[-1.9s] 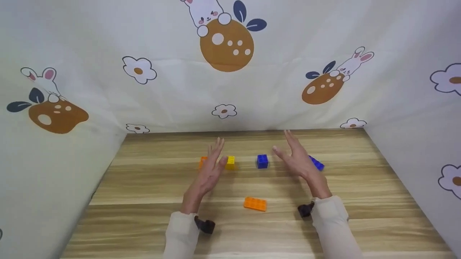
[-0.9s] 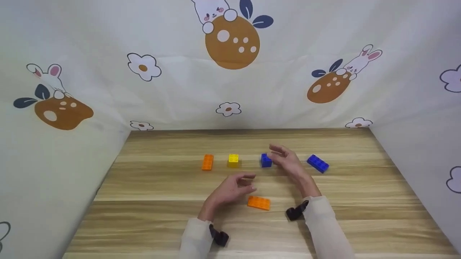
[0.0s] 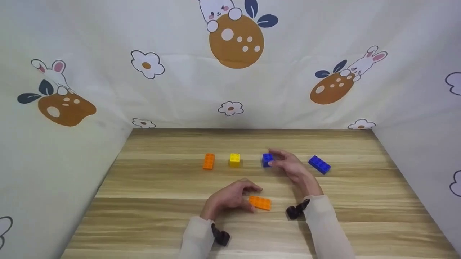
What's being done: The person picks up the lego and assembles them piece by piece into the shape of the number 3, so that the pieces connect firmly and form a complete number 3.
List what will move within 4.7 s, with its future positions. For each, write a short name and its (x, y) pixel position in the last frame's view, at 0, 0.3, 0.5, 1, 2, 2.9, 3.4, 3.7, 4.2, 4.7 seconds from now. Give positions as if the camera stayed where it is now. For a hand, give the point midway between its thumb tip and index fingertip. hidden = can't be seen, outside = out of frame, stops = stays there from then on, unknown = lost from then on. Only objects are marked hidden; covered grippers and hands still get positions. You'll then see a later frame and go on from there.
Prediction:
small square blue lego brick: (267, 160) (268, 160) (268, 161) (269, 157) (267, 181) (265, 190) stops
right hand: (266, 159) (267, 161) (266, 161) (268, 156) (265, 182) (265, 194) (266, 196) stops

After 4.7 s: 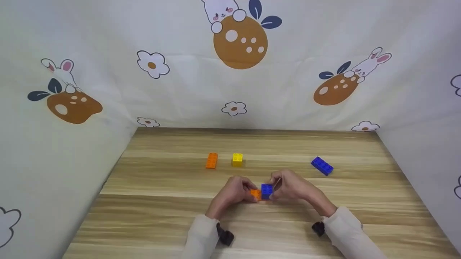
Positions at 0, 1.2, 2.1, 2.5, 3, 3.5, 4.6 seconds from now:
long blue lego brick: (322, 166) (322, 166) (322, 166) (321, 166) (322, 166) (321, 163) (304, 150)
right hand: (268, 197) (309, 153) (325, 160) (323, 164) (322, 169) (322, 168) (306, 155)

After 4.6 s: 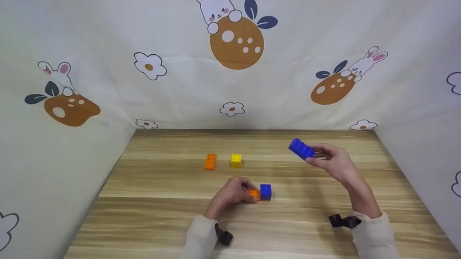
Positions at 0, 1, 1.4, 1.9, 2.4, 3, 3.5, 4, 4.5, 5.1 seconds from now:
long blue lego brick: (302, 150) (266, 171) (263, 179) (261, 185) stops
left hand: (254, 197) (254, 196) (253, 198) (253, 198) (254, 198) (253, 199) (254, 199) (248, 197) (229, 174) (231, 161)
right hand: (304, 154) (270, 175) (266, 183) (264, 187) (264, 188) stops

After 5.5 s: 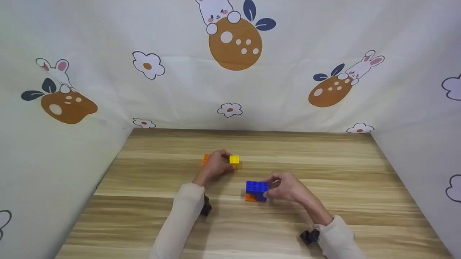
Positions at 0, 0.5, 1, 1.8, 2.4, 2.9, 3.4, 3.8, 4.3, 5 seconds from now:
square yellow lego brick: (234, 161) (245, 162) (255, 171) (263, 180) (264, 182) stops
left hand: (231, 165) (242, 165) (252, 173) (259, 181) (260, 183) (260, 184) (260, 186) (260, 186) (260, 186) (232, 169)

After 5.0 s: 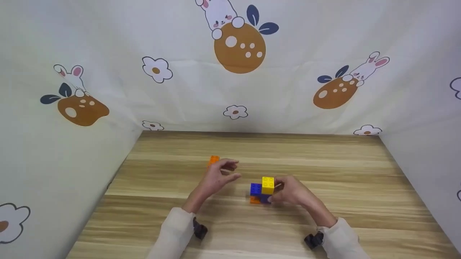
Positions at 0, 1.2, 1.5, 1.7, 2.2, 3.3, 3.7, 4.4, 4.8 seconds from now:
flat orange lego plate: (213, 160) (214, 162) (213, 162) (213, 161) (225, 159) (260, 177) stops
left hand: (237, 170) (212, 165) (211, 166) (210, 166) (222, 163) (257, 181) (257, 182) (262, 182) (263, 182)

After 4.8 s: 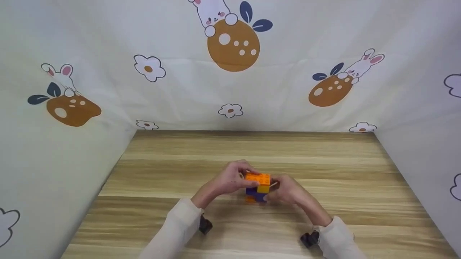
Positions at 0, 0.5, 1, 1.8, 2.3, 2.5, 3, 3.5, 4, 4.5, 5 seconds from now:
flat orange lego plate: (253, 200) (253, 201) (253, 201) (253, 202) (253, 200) (254, 200) (255, 183) (261, 180) (259, 180) stops
small square blue lego brick: (261, 199) (261, 199) (261, 199) (261, 199) (260, 198) (261, 196) (263, 178) (266, 172) (262, 173) stops
long blue lego brick: (256, 192) (256, 193) (256, 193) (256, 193) (255, 192) (256, 188) (258, 167) (261, 161) (257, 163) (257, 166) (256, 167)
square yellow lego brick: (264, 188) (264, 188) (264, 188) (264, 188) (262, 187) (262, 183) (265, 158) (268, 151) (263, 154) (262, 157) (261, 159)
flat orange lego plate: (258, 178) (258, 179) (258, 179) (258, 179) (258, 177) (256, 172) (261, 148) (263, 143) (258, 146) (257, 151) (256, 153)
left hand: (259, 181) (258, 182) (258, 182) (258, 182) (253, 176) (246, 172) (244, 164) (250, 166) (248, 170) (247, 173) (248, 175)
right hand: (262, 195) (262, 195) (262, 195) (261, 195) (259, 193) (259, 190) (263, 167) (267, 161) (264, 165) (262, 171) (261, 173)

